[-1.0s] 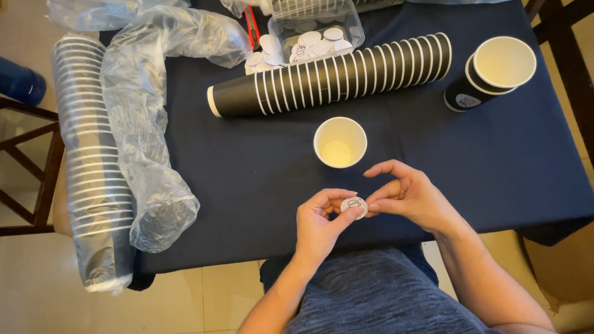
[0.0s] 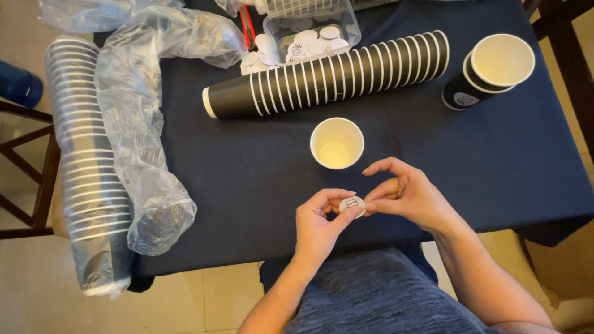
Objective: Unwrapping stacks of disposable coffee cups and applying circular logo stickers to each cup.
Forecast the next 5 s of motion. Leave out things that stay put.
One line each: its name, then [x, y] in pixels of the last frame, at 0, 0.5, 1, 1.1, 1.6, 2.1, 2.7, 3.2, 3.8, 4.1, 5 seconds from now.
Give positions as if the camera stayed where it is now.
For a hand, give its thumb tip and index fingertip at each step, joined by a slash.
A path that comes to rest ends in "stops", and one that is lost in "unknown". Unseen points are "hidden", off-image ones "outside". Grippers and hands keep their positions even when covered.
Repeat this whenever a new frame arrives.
round white logo sticker: [352, 206] [347, 201] [342, 200] [343, 200] [335, 192] [314, 185] [313, 181] [311, 187] [340, 190] [346, 194] [375, 177]
left hand: [363, 207]/[354, 191] [368, 209]/[351, 185] [359, 206]/[346, 183] [358, 205]/[345, 182] [336, 196]/[323, 175] [305, 190]/[307, 193] [307, 192]/[304, 192] [313, 199]/[311, 213] [344, 205]/[369, 220] [355, 207]/[377, 222] [344, 170]/[327, 125]
right hand: [367, 210]/[366, 172] [363, 209]/[363, 169] [359, 207]/[358, 171] [358, 206]/[358, 171] [353, 199]/[349, 164] [343, 170]/[335, 142] [261, 45]/[253, 37] [283, 88]/[292, 84] [348, 201]/[350, 192] [355, 195]/[357, 194] [387, 176]/[387, 177]

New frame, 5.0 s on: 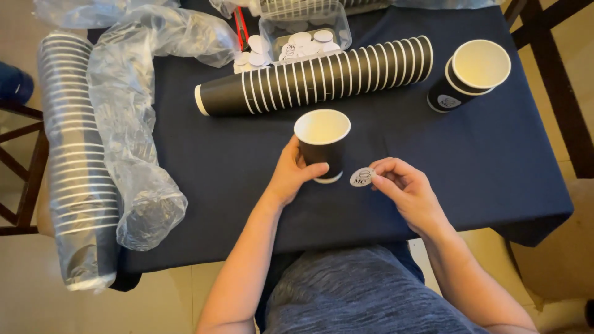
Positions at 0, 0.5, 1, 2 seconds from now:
black paper cup with white rim: [324, 146] [331, 159] [328, 165] [332, 166]
round white logo sticker: [362, 177] [348, 180] [353, 181] [343, 176]
left hand: [333, 170]/[317, 127] [340, 175]/[328, 149] [332, 172]/[294, 135] [324, 166]/[301, 136]
right hand: [373, 176]/[373, 177] [357, 176]/[358, 180] [363, 182]/[365, 145] [354, 177]/[380, 113]

